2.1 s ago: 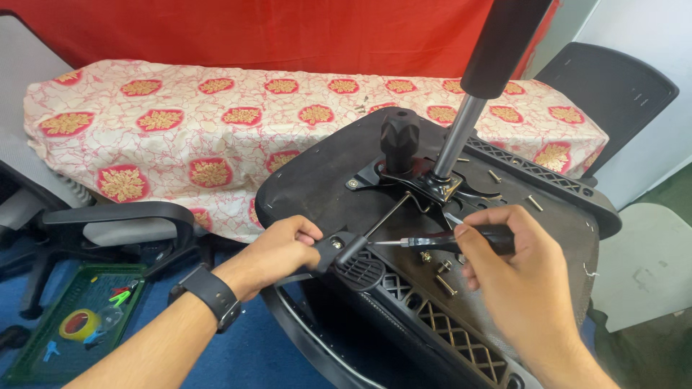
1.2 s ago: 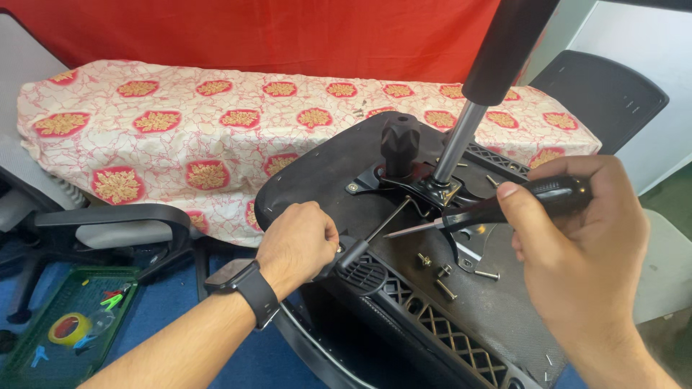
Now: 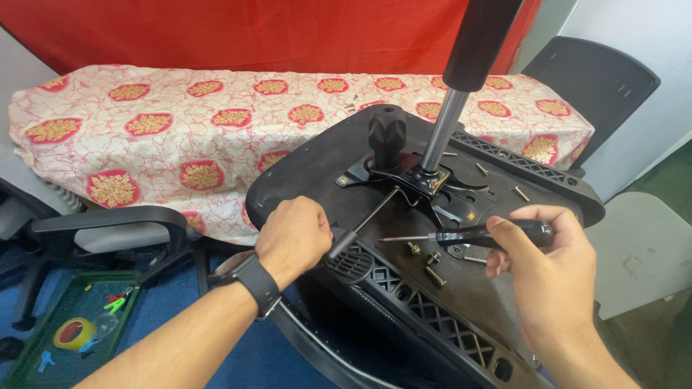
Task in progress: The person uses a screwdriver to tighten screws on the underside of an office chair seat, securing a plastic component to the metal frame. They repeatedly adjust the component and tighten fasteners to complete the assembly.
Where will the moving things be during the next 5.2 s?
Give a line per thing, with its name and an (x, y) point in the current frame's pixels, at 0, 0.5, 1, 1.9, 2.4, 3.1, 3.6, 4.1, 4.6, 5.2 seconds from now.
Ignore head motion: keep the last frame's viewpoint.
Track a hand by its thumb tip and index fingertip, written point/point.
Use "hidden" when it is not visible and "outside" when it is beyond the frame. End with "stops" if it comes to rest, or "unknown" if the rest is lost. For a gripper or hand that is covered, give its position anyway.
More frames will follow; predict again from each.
black-handled screwdriver: (467, 236) (438, 194) (361, 211) (354, 216) (333, 205) (372, 228) (384, 241) (395, 238) (355, 214) (329, 203)
black plastic armrest with lattice bar: (409, 294) (410, 300) (406, 298) (410, 304) (413, 301) (410, 301) (424, 306) (423, 302) (421, 304) (417, 306)
silver bolt with washer: (328, 244) (328, 244) (328, 244) (328, 244) (331, 246) (330, 245) (331, 254) (330, 255) stops
left hand: (320, 235)/(322, 237) (310, 239)/(306, 251) (317, 236)/(322, 255) (322, 239)/(313, 259) (327, 241)/(323, 256) (322, 238)/(329, 260) (324, 250)/(304, 273) (324, 250)/(308, 271) (320, 252)/(333, 270) (319, 251)/(333, 262)
right hand: (496, 220)/(514, 215) (463, 170)/(488, 154) (372, 185)/(393, 163) (370, 221)/(372, 193) (334, 195)/(336, 173) (394, 239)/(378, 221) (419, 257)/(398, 231) (425, 243)/(422, 217) (371, 215)/(376, 169) (337, 191)/(341, 151)

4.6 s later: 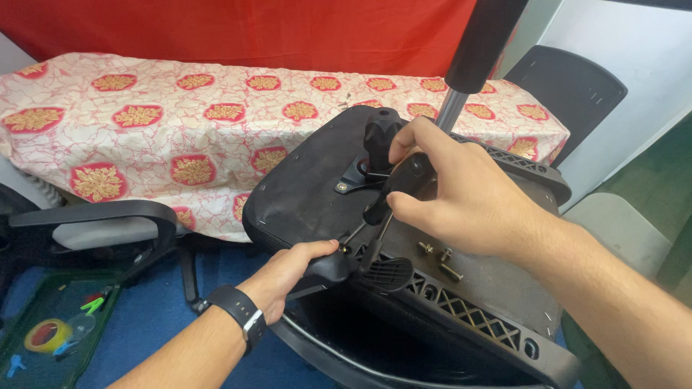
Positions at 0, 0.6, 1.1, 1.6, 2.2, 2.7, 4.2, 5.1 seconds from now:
black-handled screwdriver: (383, 203) (358, 193) (354, 193) (338, 188) (348, 192) (353, 190) (374, 180) (377, 183)
left hand: (333, 243)/(340, 261) (331, 242)/(341, 253) (331, 241)/(332, 254) (329, 243)/(340, 250) (330, 242)/(337, 257) (329, 249)/(291, 290) (332, 289)/(325, 248) (343, 249)/(332, 247)
right hand: (400, 204)/(403, 160) (367, 181)/(370, 142) (362, 179)/(367, 140) (321, 174)/(333, 140) (349, 175)/(356, 154) (335, 175)/(355, 155) (381, 171)/(375, 154) (396, 179)/(378, 167)

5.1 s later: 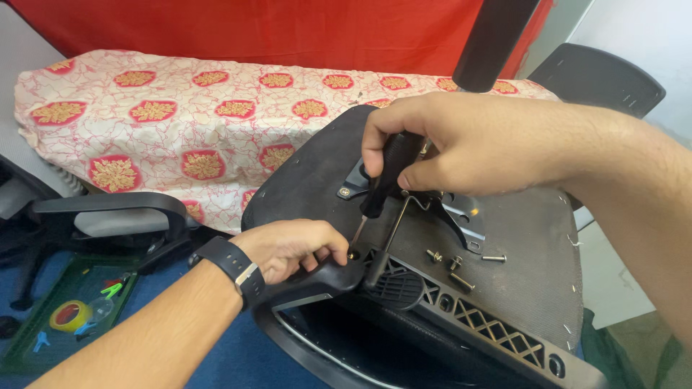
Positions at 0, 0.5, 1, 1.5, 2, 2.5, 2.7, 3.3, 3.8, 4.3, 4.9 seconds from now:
black-handled screwdriver: (379, 191) (389, 192) (389, 193) (394, 164) (444, 153) (425, 229) (422, 228) (352, 233) (349, 227) (385, 185) (415, 180)
silver bolt with washer: (350, 255) (355, 255) (355, 256) (398, 214) stops
left hand: (346, 256)/(336, 254) (352, 231)/(351, 255) (357, 223)/(349, 262) (354, 225)/(356, 243) (356, 236)/(353, 252) (351, 225)/(349, 237) (344, 220)/(348, 239) (341, 212)/(353, 238) (344, 202)/(354, 234) (348, 242)/(339, 258) (346, 200)/(337, 214)
right hand: (399, 187)/(381, 175) (395, 182)/(391, 176) (397, 178)/(392, 173) (409, 133)/(397, 122) (429, 82)/(429, 81) (363, 265)/(357, 249) (369, 265)/(359, 255) (363, 263)/(358, 250) (361, 259)/(357, 248) (383, 208)/(378, 206) (417, 201)/(423, 188)

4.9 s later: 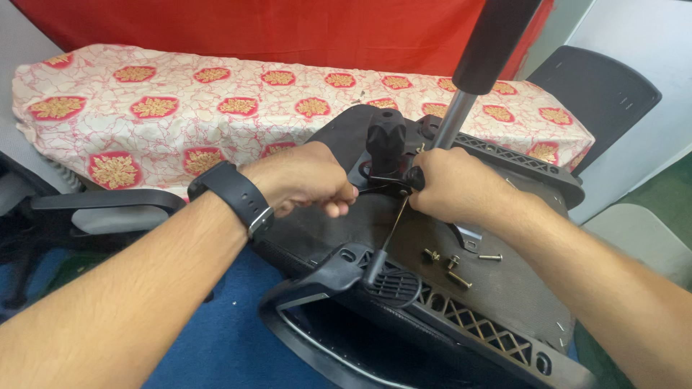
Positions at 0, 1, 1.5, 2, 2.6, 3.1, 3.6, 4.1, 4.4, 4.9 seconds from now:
black-handled screwdriver: (415, 178) (528, 283) (505, 284) (508, 287) (507, 289) (488, 287) (487, 295) (486, 303) stops
black plastic armrest with lattice bar: (439, 304) (449, 314) (438, 320) (433, 319) (434, 319) (438, 321) (436, 330) (434, 332) (437, 331) (442, 334)
left hand: (348, 197)/(338, 210) (331, 284)/(322, 250) (334, 310)/(330, 248) (331, 313)/(330, 245) (336, 312)/(332, 246) (329, 320)/(342, 246) (339, 327)/(349, 256) (341, 283)/(340, 271) (336, 287)/(337, 272) (316, 255)/(299, 278)
right hand: (417, 199)/(423, 186) (394, 318)/(403, 261) (387, 302)/(400, 263) (394, 303)/(402, 269) (389, 300)/(405, 270) (395, 318)/(402, 274) (396, 314)/(400, 277) (389, 326)/(394, 289) (396, 330)/(399, 292) (407, 330)/(401, 296)

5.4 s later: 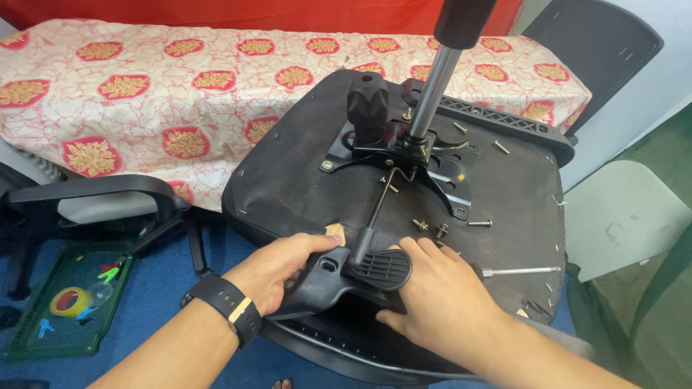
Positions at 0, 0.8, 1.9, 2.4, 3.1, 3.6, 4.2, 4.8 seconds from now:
black-handled screwdriver: (484, 273) (437, 265) stops
silver bolt with washer: (388, 185) (388, 185) (351, 198) (330, 225) (321, 237) (323, 247) stops
left hand: (338, 240)/(341, 257) (331, 238)/(338, 251) (328, 239)/(338, 249) (326, 242)/(326, 252) (322, 248)/(326, 260) (322, 251)/(311, 265) (319, 251)/(325, 262) (320, 251)/(326, 262)
right hand: (384, 313)/(394, 272) (391, 176)/(396, 175) (351, 183)/(342, 174) (341, 231)/(335, 218) (332, 234)/(323, 231) (331, 244)/(323, 241) (330, 248)/(325, 242) (316, 239)/(332, 235)

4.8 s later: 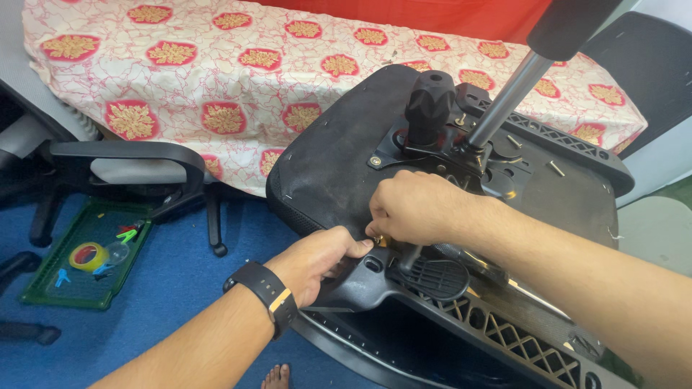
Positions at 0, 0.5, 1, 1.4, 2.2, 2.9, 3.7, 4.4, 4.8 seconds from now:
right hand: (372, 233)/(387, 231) (386, 241)/(382, 236) (388, 240)/(384, 233) (389, 242)/(381, 236) (392, 237)/(385, 237) (391, 235)/(388, 236) (387, 241)/(404, 244) (388, 247)/(382, 238) (388, 239)/(377, 237)

